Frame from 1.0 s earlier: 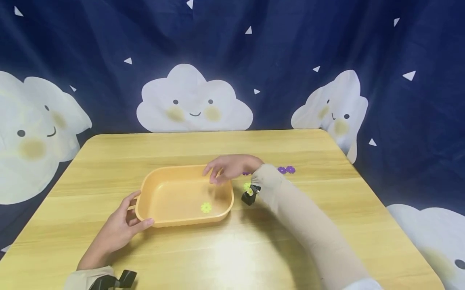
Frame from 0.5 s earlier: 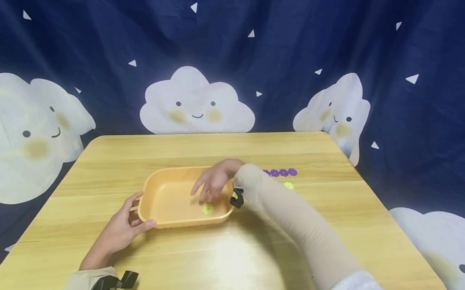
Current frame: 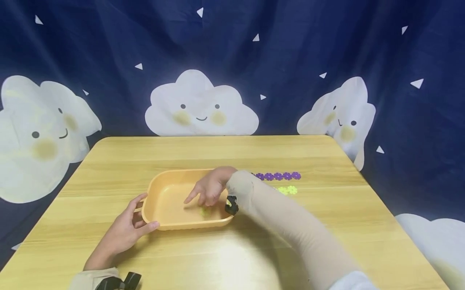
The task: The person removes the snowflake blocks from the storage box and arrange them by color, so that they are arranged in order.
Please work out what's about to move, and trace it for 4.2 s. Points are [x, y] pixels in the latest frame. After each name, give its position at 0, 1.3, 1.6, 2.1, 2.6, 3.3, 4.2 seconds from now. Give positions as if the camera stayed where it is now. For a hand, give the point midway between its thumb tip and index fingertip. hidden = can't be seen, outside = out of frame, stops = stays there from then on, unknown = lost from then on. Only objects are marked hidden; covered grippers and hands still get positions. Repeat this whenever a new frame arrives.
yellow-green snowflake block: [206, 212] [190, 197] [192, 198] [194, 192] [199, 177] [234, 166] [281, 174]
right hand: [196, 205] [189, 200] [191, 200] [190, 193] [195, 179] [231, 168] [280, 176]

